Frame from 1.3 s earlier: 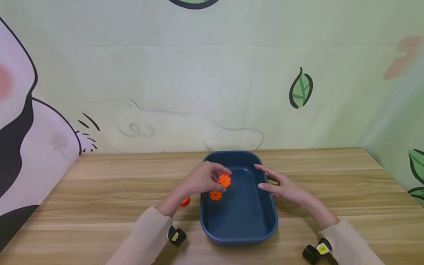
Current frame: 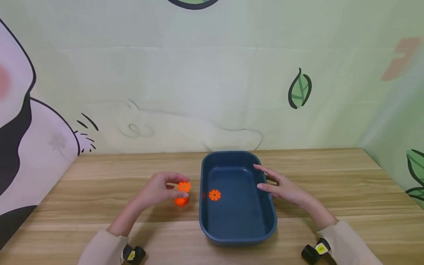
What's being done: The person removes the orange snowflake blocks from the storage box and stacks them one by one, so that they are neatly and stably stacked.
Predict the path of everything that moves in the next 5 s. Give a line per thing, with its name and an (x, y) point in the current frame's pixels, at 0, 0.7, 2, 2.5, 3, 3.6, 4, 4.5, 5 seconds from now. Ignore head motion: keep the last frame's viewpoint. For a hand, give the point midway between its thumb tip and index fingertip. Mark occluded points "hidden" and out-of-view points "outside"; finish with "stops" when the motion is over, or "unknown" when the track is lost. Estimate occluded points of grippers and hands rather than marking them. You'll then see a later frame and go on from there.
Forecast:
orange snowflake block: (184, 188) (182, 195) (182, 199) stops
orange snowflake block: (215, 195) (215, 195) (215, 195) (215, 195) (215, 195) (215, 195) (215, 195) (218, 200) (222, 204)
left hand: (188, 183) (185, 190) (186, 188) (194, 180) (210, 176) (223, 182) (224, 187) (216, 191) (218, 198)

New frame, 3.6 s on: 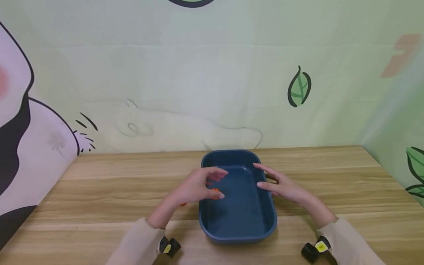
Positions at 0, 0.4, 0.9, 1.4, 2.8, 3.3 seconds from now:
orange snowflake block: (215, 193) (215, 193) (219, 198) (222, 203) (196, 184) (184, 186)
left hand: (223, 181) (224, 186) (216, 190) (218, 197) (200, 181) (190, 183)

